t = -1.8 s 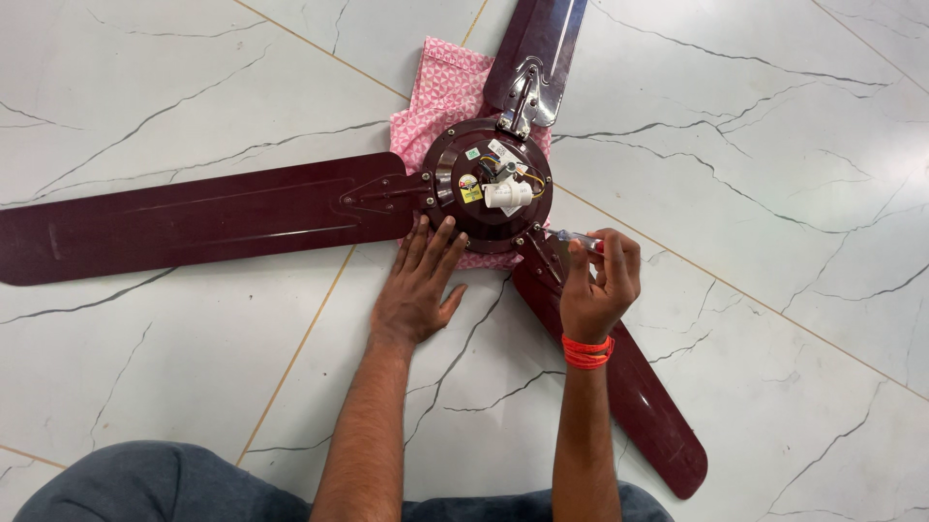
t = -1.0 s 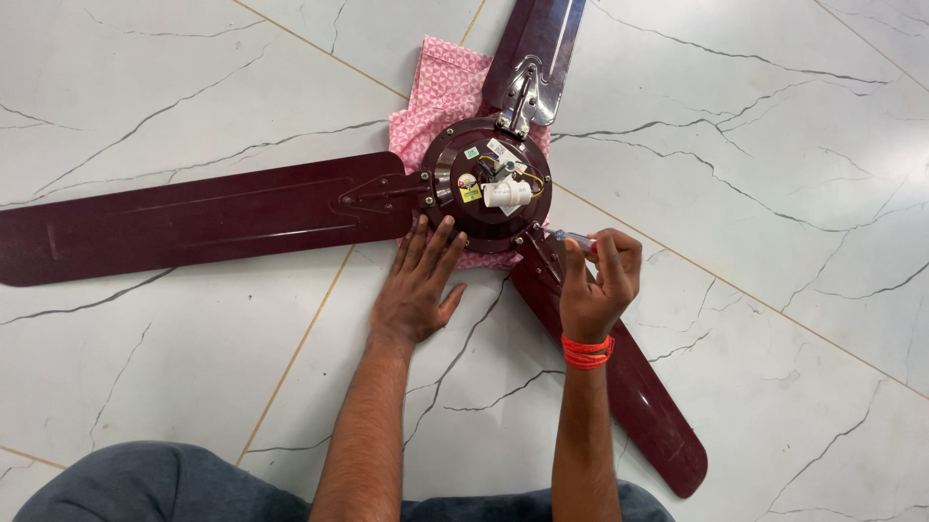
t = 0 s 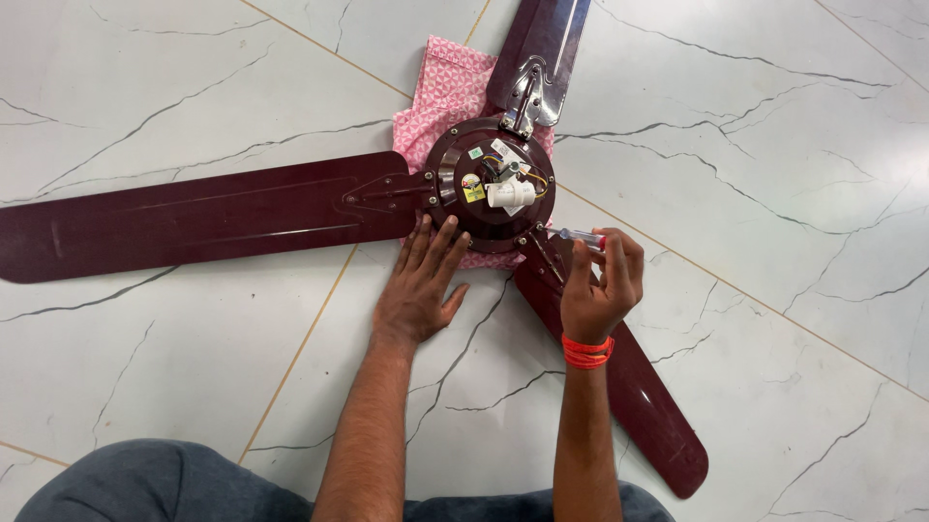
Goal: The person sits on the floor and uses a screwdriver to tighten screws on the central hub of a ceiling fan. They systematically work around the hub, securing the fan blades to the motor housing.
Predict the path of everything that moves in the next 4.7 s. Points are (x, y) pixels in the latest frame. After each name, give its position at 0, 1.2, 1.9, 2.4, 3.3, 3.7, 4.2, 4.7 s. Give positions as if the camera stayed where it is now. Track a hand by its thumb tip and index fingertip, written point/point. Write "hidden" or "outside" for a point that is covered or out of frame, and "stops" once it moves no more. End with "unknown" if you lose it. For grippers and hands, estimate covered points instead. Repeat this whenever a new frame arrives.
small screwdriver with clear handle and red cap: (581, 238) (583, 240) (581, 243) (583, 240) (564, 245) (559, 248) stops
right hand: (579, 240)/(605, 222) (577, 240)/(601, 227) (578, 241)/(604, 223) (580, 240)/(616, 223) (562, 248)/(587, 229) (556, 250)/(571, 235) (554, 248)/(575, 233) (553, 248)/(580, 232)

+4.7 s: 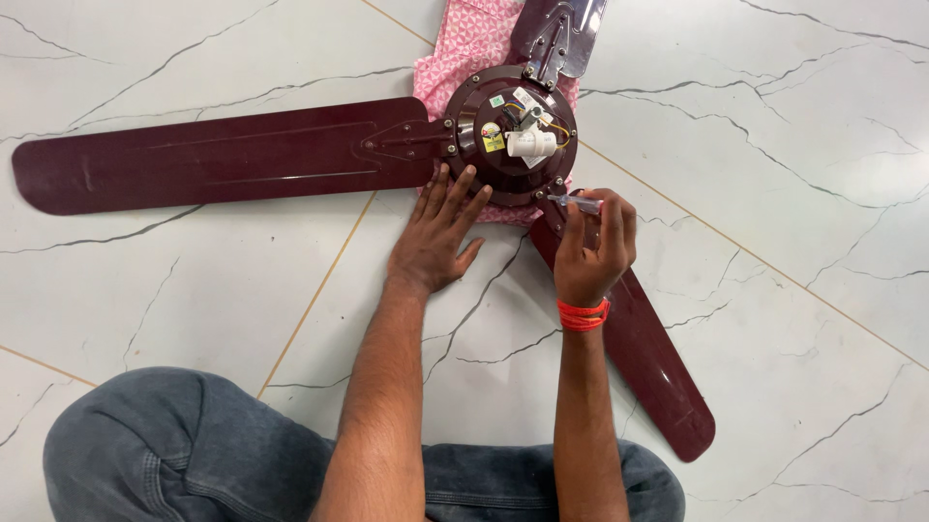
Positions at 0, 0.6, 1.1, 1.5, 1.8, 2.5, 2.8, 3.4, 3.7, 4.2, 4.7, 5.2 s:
small screwdriver with clear handle and red cap: (579, 203) (582, 203) (586, 203) (588, 204) (585, 204) (572, 204) (606, 214) (606, 206) (605, 204) (605, 196) (604, 175) (608, 172)
right hand: (575, 200)/(605, 183) (582, 201)/(619, 179) (583, 204)/(621, 183) (588, 205)/(629, 184) (584, 205)/(624, 182) (564, 202)/(578, 194) (596, 197)/(607, 199) (595, 199)/(614, 196) (596, 200)/(627, 196) (602, 198)/(648, 177) (599, 178)/(628, 145) (597, 172)/(619, 147)

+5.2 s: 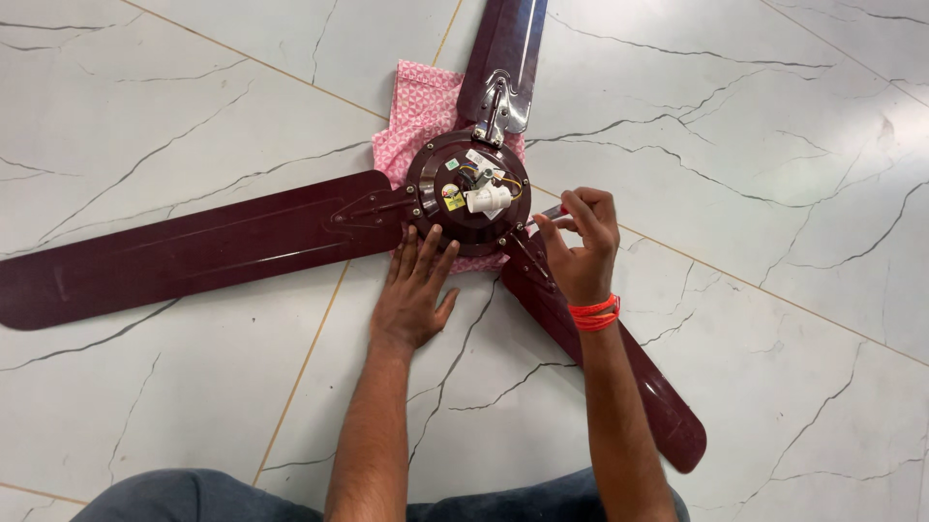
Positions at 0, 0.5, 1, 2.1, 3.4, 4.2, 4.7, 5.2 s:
small screwdriver with clear handle and red cap: (552, 215) (558, 215) (556, 212) (562, 213) (569, 223) (525, 247) (538, 237) (591, 234)
right hand: (542, 215)/(556, 192) (547, 215)/(568, 189) (538, 212)/(561, 185) (548, 218)/(572, 187) (569, 223)/(593, 190) (504, 242)/(512, 232) (522, 233)/(541, 213) (579, 230)/(595, 221)

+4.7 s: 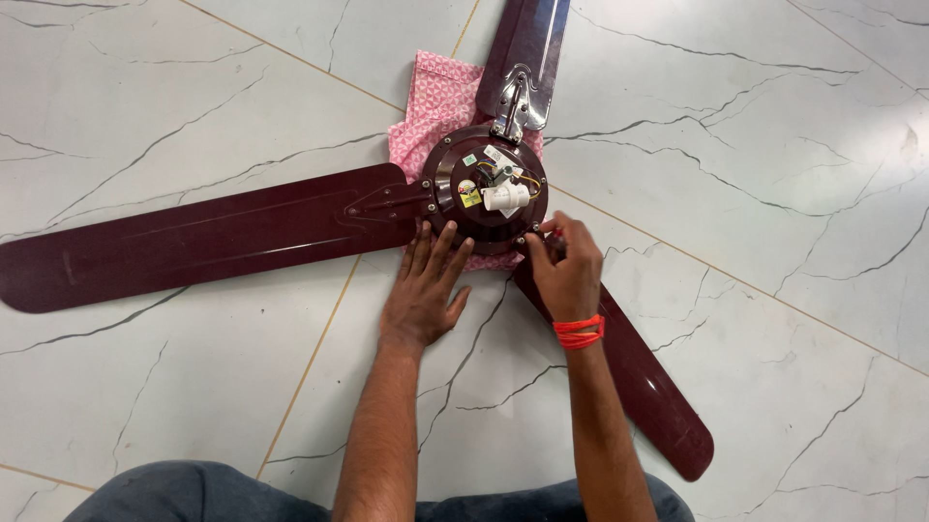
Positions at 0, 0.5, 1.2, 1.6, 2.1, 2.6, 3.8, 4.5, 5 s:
small screwdriver with clear handle and red cap: (550, 238) (605, 237) (585, 237) (578, 228) (579, 229) (580, 231) (566, 236) (565, 240) (507, 260)
right hand: (534, 234)/(554, 214) (593, 232)/(609, 224) (579, 234)/(594, 226) (585, 232)/(599, 211) (578, 233)/(598, 214) (579, 230)/(600, 213) (555, 237)/(583, 217) (556, 245)/(605, 220) (499, 260)/(515, 249)

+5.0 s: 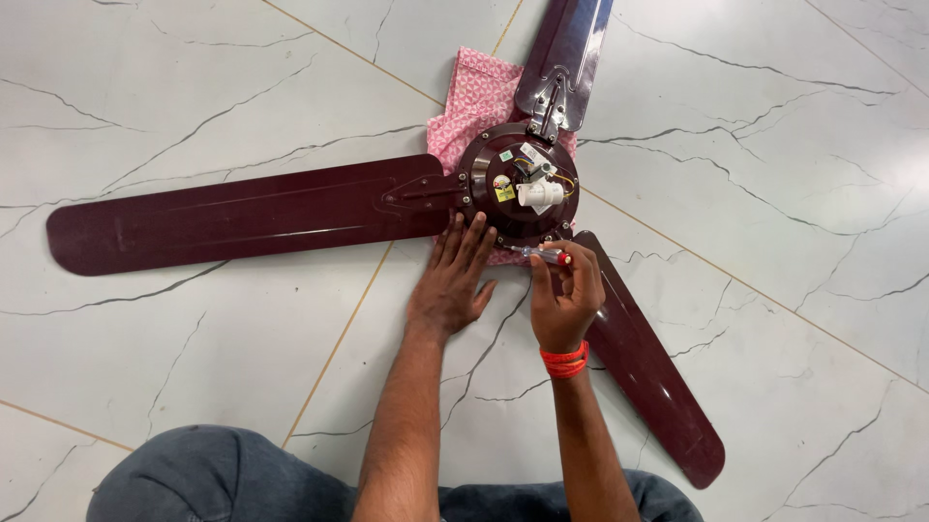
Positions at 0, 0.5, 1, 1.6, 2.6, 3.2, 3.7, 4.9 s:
small screwdriver with clear handle and red cap: (541, 254) (535, 241) (531, 239) (544, 242) (536, 245) (525, 249) (535, 245) (521, 243)
right hand: (533, 254)/(551, 244) (528, 244)/(553, 224) (520, 239)/(550, 218) (534, 243)/(565, 223) (523, 239)/(540, 241) (529, 254)/(532, 248) (539, 252)/(548, 259) (529, 248)/(542, 250)

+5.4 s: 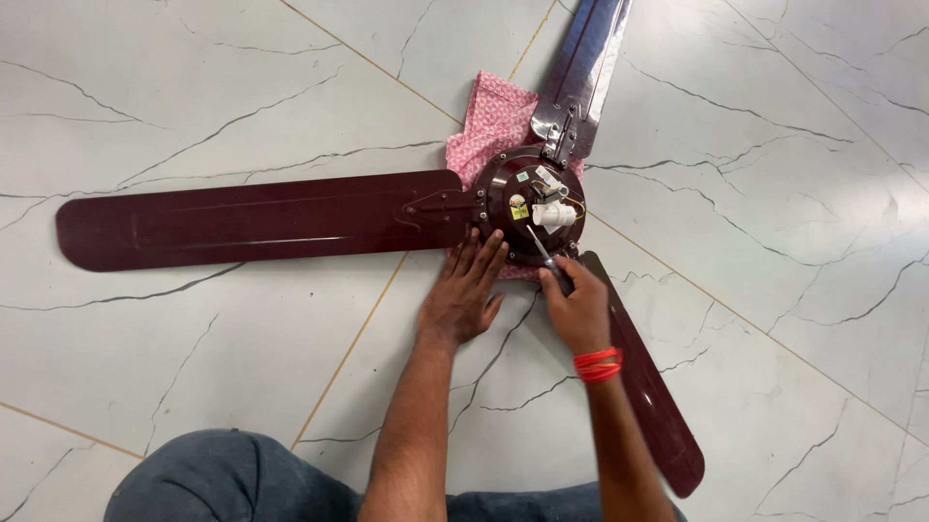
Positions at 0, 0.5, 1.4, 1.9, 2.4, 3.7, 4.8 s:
small screwdriver with clear handle and red cap: (549, 261) (498, 281) (470, 246) (478, 193) (484, 191) hidden hidden
left hand: (502, 297)/(503, 241) (483, 283)/(508, 248) (465, 248)/(475, 223) (486, 210)/(468, 142) (495, 207)/(497, 150) (509, 191)/(529, 148) (512, 202)/(533, 170)
right hand: (542, 272)/(548, 261) (492, 288)/(500, 277) (491, 275)/(496, 264) stops

